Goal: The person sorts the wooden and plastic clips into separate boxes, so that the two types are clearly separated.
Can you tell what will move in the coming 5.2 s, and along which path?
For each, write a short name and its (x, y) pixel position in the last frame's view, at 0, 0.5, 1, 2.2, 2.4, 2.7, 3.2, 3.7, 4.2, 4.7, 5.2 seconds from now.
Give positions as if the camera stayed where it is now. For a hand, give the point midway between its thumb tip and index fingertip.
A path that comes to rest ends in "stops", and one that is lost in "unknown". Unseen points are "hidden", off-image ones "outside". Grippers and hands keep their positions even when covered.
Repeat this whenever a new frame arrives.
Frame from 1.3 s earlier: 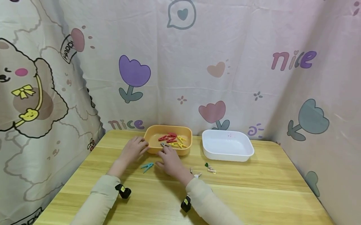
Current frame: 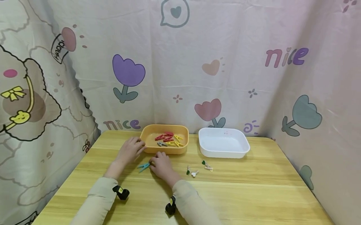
turquoise plastic clip: (144, 167) (145, 167) (150, 164) (159, 145) (159, 143) (159, 138) (159, 133) (155, 129) (154, 141) stops
right hand: (145, 167) (145, 167) (151, 164) (159, 146) (159, 144) (159, 139) (159, 134) (155, 130) (152, 129) (155, 129) (164, 128)

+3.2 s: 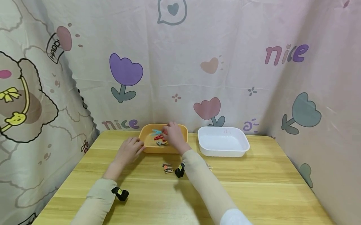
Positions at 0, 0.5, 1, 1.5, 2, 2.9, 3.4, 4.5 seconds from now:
turquoise plastic clip: (157, 133) (154, 129) (152, 142) stops
left hand: (140, 147) (142, 147) (143, 148) (143, 148) (145, 147) (152, 144) (156, 142) (157, 155)
right hand: (158, 134) (154, 130) (151, 129) (154, 128) (163, 128) (192, 130) (209, 137) (225, 152)

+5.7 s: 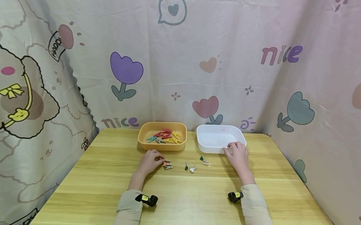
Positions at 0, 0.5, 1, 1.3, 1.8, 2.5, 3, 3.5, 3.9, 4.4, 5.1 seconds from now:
wooden clip with dark decoration: (167, 161) (168, 155) (177, 147) (184, 142) (194, 135) (204, 131) (206, 129) (205, 140) stops
left hand: (160, 161) (162, 157) (169, 148) (177, 143) (190, 136) (199, 131) (201, 129) (202, 129) (201, 130) (195, 131) (181, 139)

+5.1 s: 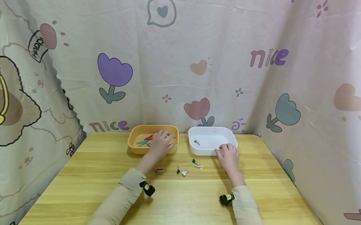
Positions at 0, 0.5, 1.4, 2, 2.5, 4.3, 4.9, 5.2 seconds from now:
wooden clip with orange decoration: (159, 169) (159, 169) (159, 169) (158, 168) (159, 166) (177, 145) (186, 138) (191, 135)
left hand: (172, 141) (159, 150) (151, 168) (152, 170) (153, 167) (171, 147) (181, 140) (186, 137)

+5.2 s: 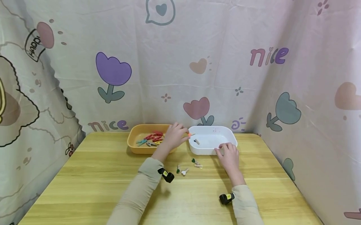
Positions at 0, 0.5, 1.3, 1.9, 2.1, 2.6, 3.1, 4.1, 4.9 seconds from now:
wooden clip with orange decoration: (191, 135) (197, 132) (201, 129) (200, 140) stops
left hand: (186, 137) (192, 134) (197, 131) (196, 130) (195, 130) (192, 132) (183, 133) (160, 142) (151, 160)

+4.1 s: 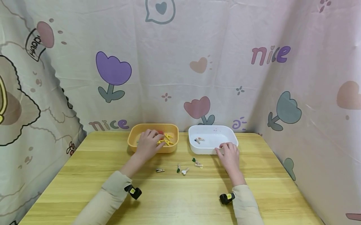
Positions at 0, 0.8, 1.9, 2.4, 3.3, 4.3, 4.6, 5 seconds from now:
wooden clip with dark green tip: (160, 171) (160, 171) (161, 171) (162, 169) (172, 156) (186, 141) (191, 138) (195, 134)
left hand: (160, 141) (151, 160) (153, 173) (154, 170) (166, 157) (182, 143) (186, 140) (191, 136)

